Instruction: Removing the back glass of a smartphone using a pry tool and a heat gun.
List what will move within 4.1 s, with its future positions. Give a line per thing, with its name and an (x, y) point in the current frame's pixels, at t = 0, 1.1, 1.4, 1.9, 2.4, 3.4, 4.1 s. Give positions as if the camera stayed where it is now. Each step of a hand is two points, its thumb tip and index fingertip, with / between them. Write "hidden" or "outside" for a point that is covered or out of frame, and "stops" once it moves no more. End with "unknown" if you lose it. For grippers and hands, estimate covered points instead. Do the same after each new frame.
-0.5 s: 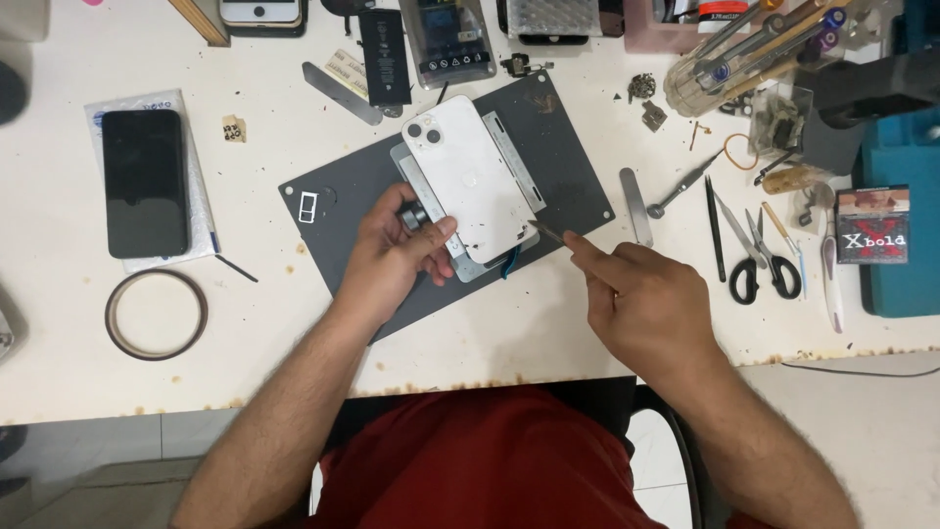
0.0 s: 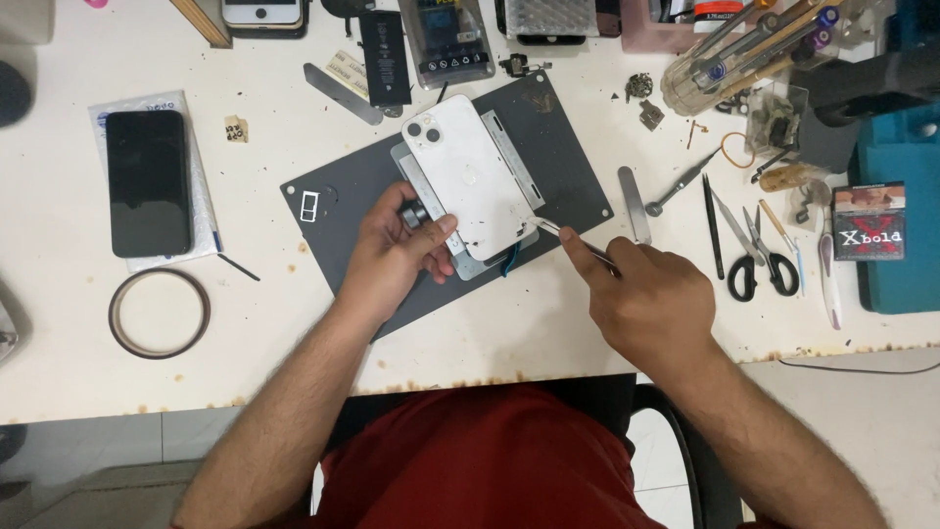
white smartphone clamped in metal holder: (468, 179) (467, 179) (467, 178) (467, 178) (468, 178) (471, 175) (501, 171)
thin metal pry blade tool: (580, 245) (572, 243) (580, 246) (565, 251) (568, 252) (541, 163) (573, 248)
left hand: (452, 221)/(442, 207) (452, 222)/(442, 205) (451, 221)/(441, 204) (451, 221)/(441, 206) (452, 222)/(442, 207) (440, 203)/(420, 178) (458, 193)/(438, 171)
right hand: (609, 260)/(575, 244) (606, 256)/(573, 237) (609, 258)/(575, 244) (590, 273)/(568, 244) (587, 276)/(566, 244) (521, 183)/(522, 190) (589, 262)/(573, 235)

